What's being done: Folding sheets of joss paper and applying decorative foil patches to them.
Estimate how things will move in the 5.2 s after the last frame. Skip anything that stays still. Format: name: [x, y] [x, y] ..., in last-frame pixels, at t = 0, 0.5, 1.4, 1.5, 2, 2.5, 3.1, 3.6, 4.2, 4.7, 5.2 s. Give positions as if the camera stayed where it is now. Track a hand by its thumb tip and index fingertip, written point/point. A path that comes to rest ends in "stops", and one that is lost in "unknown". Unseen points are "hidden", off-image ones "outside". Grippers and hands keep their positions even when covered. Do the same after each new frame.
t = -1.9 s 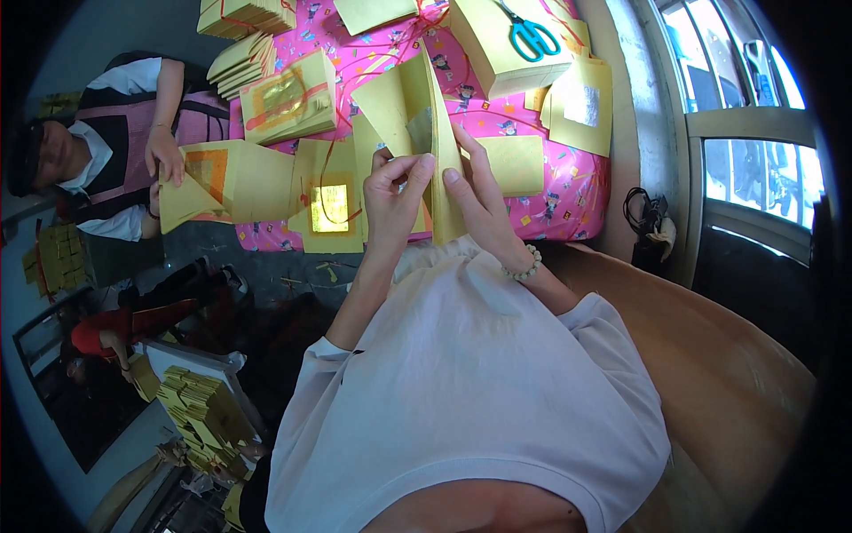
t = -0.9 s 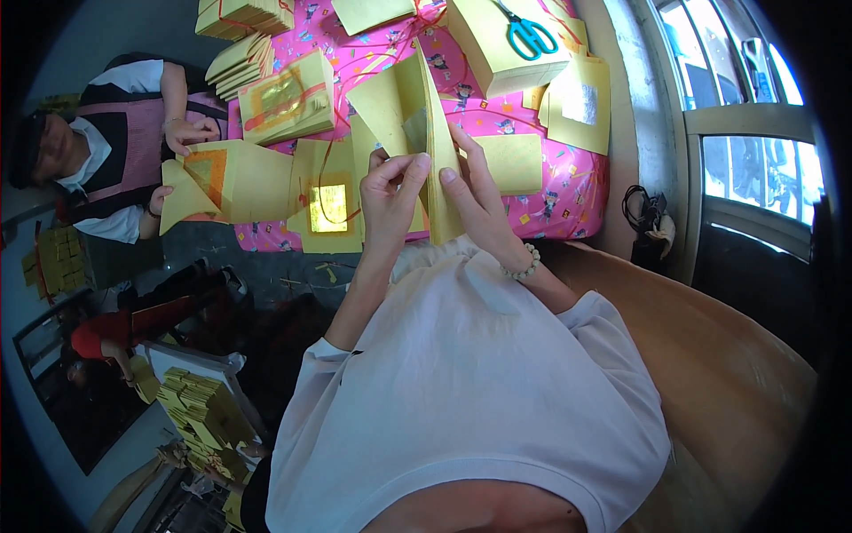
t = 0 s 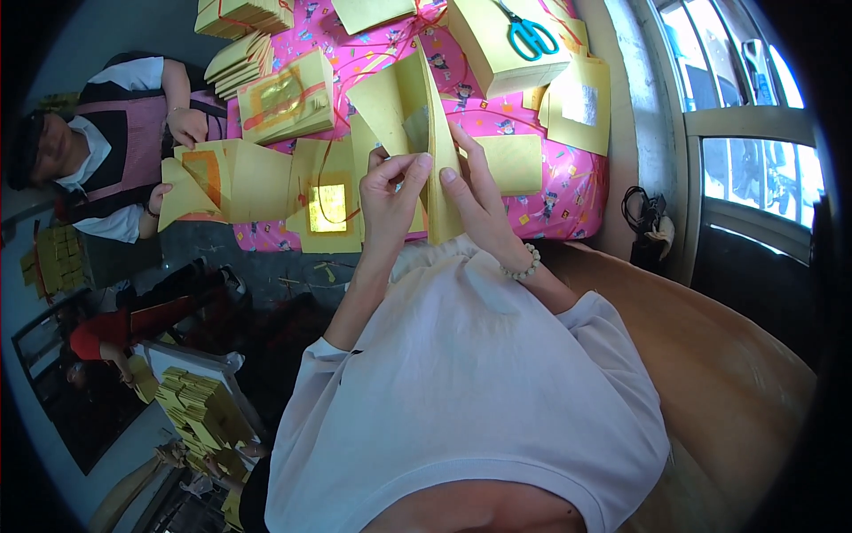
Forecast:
yellow joss paper bunch with silver foil: [418, 129] [416, 129] [417, 128] [417, 128] [417, 127] [415, 123] [389, 129] [393, 134] [403, 175] [381, 150] [388, 138]
left hand: [428, 161]/[427, 155] [427, 160]/[426, 156] [425, 158]/[425, 152] [425, 158]/[424, 153] [424, 158]/[423, 152] [422, 154]/[424, 149] [356, 160]/[320, 130] [364, 159]/[357, 145] [379, 184]/[377, 166] [347, 167]/[360, 162] [370, 160]/[346, 136]

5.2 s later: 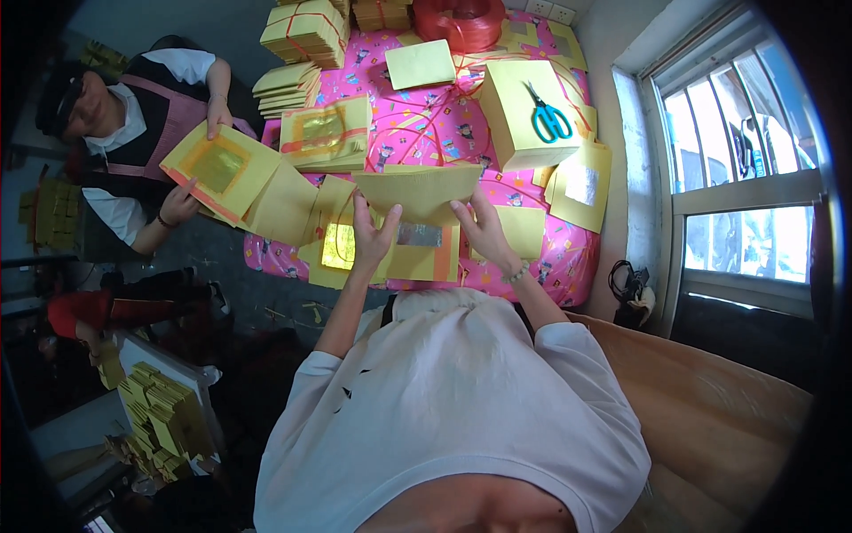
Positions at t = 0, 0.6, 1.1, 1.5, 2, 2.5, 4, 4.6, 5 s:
yellow joss paper bunch with silver foil: [418, 192] [417, 207] [421, 226] [422, 209] [422, 214] [423, 215] [420, 205] stops
left hand: [399, 208]/[381, 182] [391, 223]/[385, 209] [398, 246]/[390, 224] [399, 230]/[383, 210] [398, 233]/[378, 210] [394, 230]/[380, 207] [408, 228]/[404, 217] [426, 233]/[406, 217] [427, 234]/[406, 217]
right hand: [452, 204]/[451, 184] [468, 209]/[456, 199] [458, 243]/[453, 232] [449, 230]/[465, 236] [450, 232]/[466, 238] [450, 232]/[466, 238] [448, 227]/[462, 229] [439, 237]/[447, 233] [440, 238]/[448, 236]

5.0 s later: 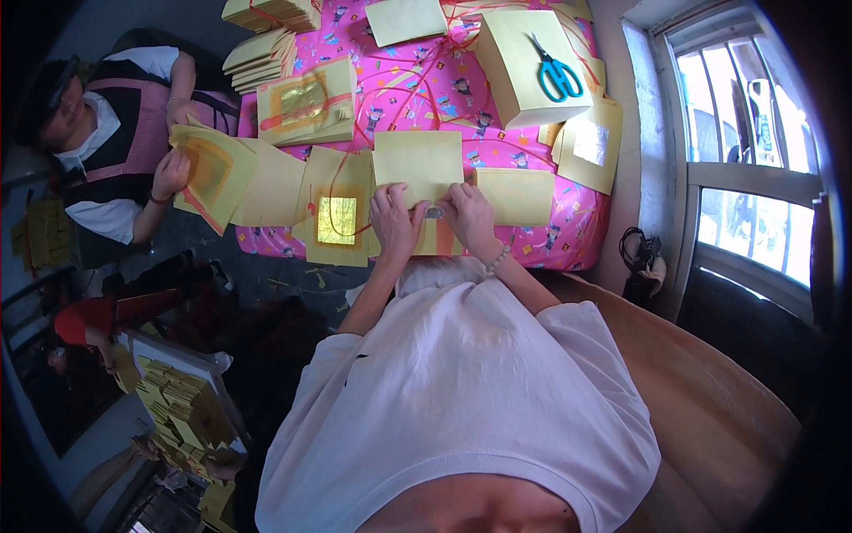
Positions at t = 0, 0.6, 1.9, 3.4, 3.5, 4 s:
yellow joss paper bunch with silver foil: [418, 165] [417, 172] [551, 211] [573, 182] stops
left hand: [427, 201]/[403, 185] [397, 205]/[385, 190] [476, 208]/[475, 185] [499, 204]/[510, 190] [502, 203]/[512, 189] [519, 197]/[527, 180]
right hand: [442, 204]/[450, 201] [437, 202]/[443, 198] [531, 210]/[546, 193] [540, 150]/[574, 139] [539, 149]/[572, 138] [557, 154]/[561, 147]

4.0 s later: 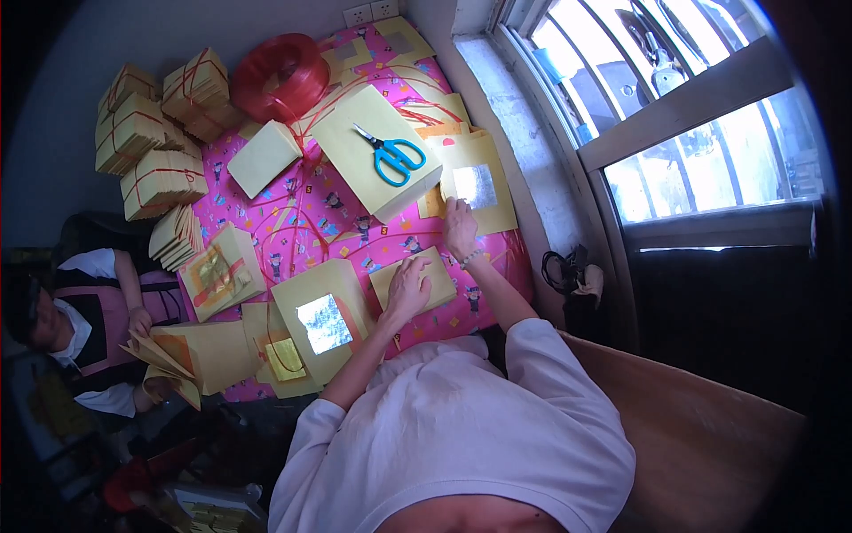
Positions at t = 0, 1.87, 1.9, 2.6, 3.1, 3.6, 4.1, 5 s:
yellow joss paper bunch with silver foil: [415, 280] [407, 297] stops
joss paper bunch with silver foil and red stripe: [474, 185] [291, 327] [290, 328] [299, 327] [300, 325] [289, 344] [307, 331] [310, 347]
left hand: [424, 280]/[425, 260] [290, 339]/[299, 319] [286, 342]/[294, 322] [303, 331]/[298, 319] [305, 324]/[306, 312] [281, 345]/[239, 347] [285, 340]/[273, 326] [287, 343]/[281, 339]
right hand: [452, 213]/[452, 205] [442, 251]/[428, 251] [452, 244]/[436, 243] [385, 295]/[369, 288] [376, 306]/[361, 294] [356, 310]/[341, 305] [358, 316]/[352, 302] [359, 325]/[359, 318]

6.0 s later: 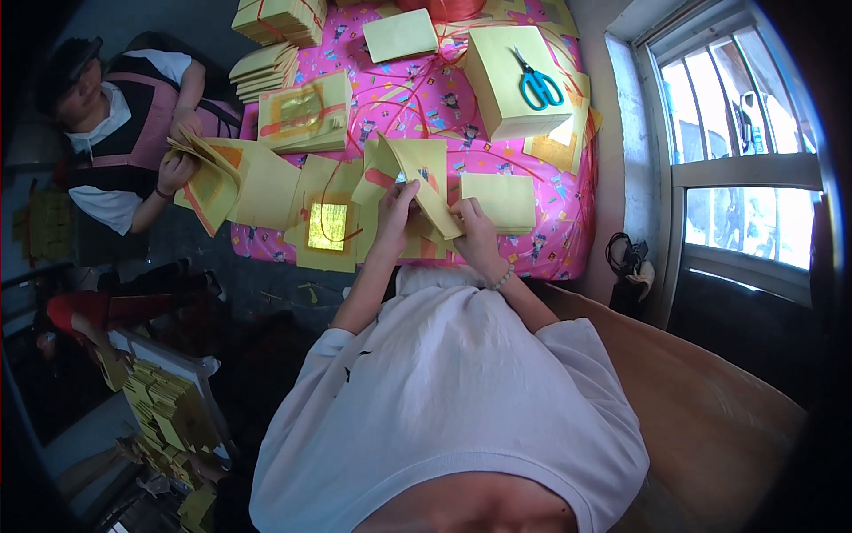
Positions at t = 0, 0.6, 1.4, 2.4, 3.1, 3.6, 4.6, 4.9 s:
right hand: [452, 225]/[457, 212] [431, 228]/[438, 192] [439, 222]/[439, 184] [439, 220]/[441, 184] [440, 219]/[439, 184] [439, 217]/[439, 183] [451, 207]/[440, 187] [461, 202]/[444, 179]

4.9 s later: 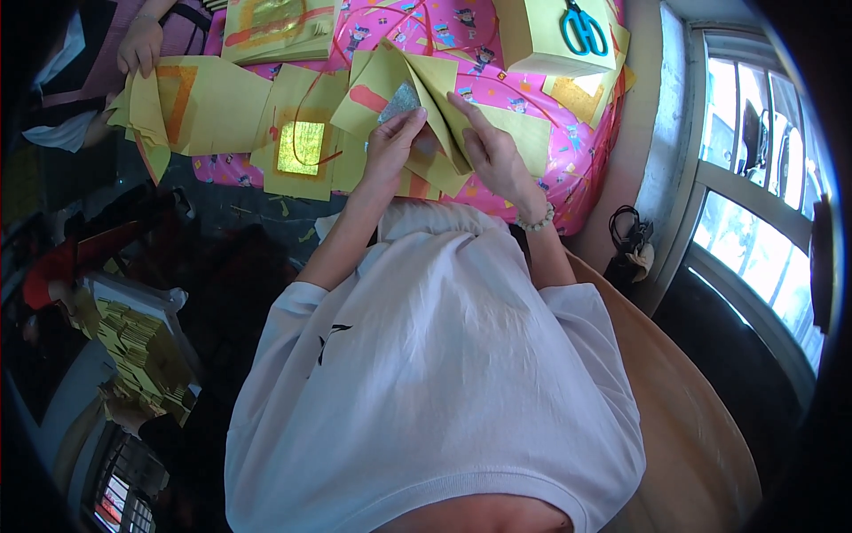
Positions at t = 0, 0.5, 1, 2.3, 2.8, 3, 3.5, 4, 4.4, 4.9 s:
joss paper bunch with silver foil and red stripe: [403, 105] [404, 104] [405, 105] [392, 91] [395, 131] [398, 141] [400, 88] [405, 118] [399, 120] [402, 125]
left hand: [421, 112]/[426, 113] [423, 111]/[428, 113] [428, 112]/[428, 109] [365, 107]/[361, 91] [366, 120]/[348, 95] [369, 116]/[359, 94] [371, 101]/[359, 72] [377, 119]/[372, 98] [371, 121]/[369, 104] [373, 120]/[378, 111]
right hand: [466, 139]/[450, 108] [447, 146]/[446, 117] [454, 139]/[442, 115] [460, 106]/[463, 99] [433, 135]/[442, 107] [425, 138]/[440, 106] [441, 107]/[444, 82] [438, 134]/[430, 116] [468, 132]/[472, 102] [450, 154]/[442, 137]

